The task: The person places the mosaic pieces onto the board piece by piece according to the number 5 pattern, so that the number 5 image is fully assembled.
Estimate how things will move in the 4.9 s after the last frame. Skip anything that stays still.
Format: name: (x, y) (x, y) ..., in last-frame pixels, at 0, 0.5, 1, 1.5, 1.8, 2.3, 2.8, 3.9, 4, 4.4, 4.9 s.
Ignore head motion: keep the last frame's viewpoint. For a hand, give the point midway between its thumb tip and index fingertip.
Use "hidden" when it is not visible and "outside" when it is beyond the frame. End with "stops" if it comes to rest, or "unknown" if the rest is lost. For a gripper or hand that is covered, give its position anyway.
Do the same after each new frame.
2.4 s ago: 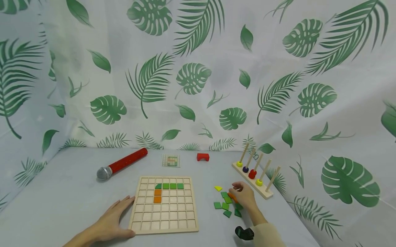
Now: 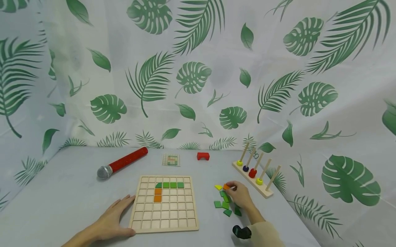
orange square tile: (226, 187) (207, 186) (185, 192) (169, 198) (166, 198) stops
right hand: (232, 186) (213, 186) (192, 190) (176, 197) (173, 197) (174, 197) (173, 197) (229, 185) (233, 186) (243, 191) (242, 195)

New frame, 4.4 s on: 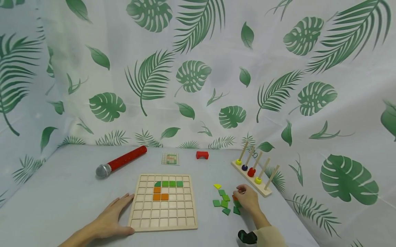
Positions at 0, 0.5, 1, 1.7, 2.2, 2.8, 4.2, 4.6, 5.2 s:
orange square tile: (235, 198) (235, 196) (236, 195) (225, 186) (204, 186) (182, 190) (173, 197) stops
right hand: (242, 190) (240, 194) (240, 194) (229, 184) (209, 184) (188, 188) (183, 190) (196, 183) (217, 181)

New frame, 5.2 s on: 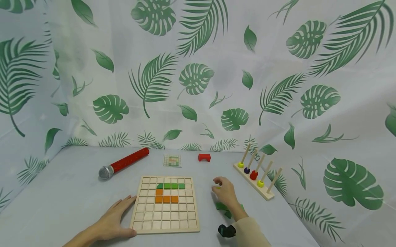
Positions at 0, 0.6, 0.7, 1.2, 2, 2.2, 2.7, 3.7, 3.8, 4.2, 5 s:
yellow quarter-circle tile: (220, 189) (220, 189) (220, 189) (218, 189) (193, 190) (188, 192) (182, 198) stops
right hand: (219, 183) (224, 187) (225, 187) (223, 187) (198, 187) (193, 189) (187, 195) (192, 192) (195, 190) (210, 188) (229, 191)

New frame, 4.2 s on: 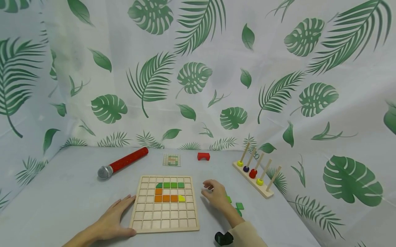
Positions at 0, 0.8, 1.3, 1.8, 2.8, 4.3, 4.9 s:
green square tile: (223, 194) (223, 194) (224, 193) (219, 192) (186, 203) (182, 205) (182, 205)
right hand: (209, 187) (228, 189) (229, 190) (224, 189) (190, 201) (214, 188) (250, 193)

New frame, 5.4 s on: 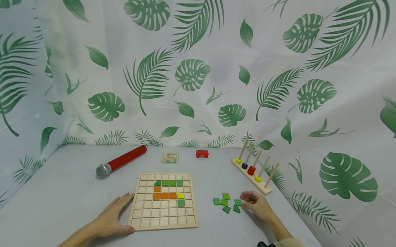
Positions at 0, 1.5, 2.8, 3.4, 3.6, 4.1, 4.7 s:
green square tile: (238, 202) (220, 194) (182, 210) stops
right hand: (248, 198) (228, 191) (189, 207) (189, 208) (189, 208) (212, 199) (243, 200)

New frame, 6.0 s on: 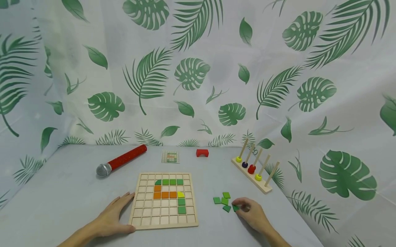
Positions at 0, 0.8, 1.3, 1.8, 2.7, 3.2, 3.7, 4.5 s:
green quarter-circle tile: (236, 208) (227, 205) (201, 205) (184, 214) (183, 218) stops
right hand: (241, 206) (233, 201) (206, 203) (188, 212) (189, 216) (187, 216) (204, 193) (240, 187)

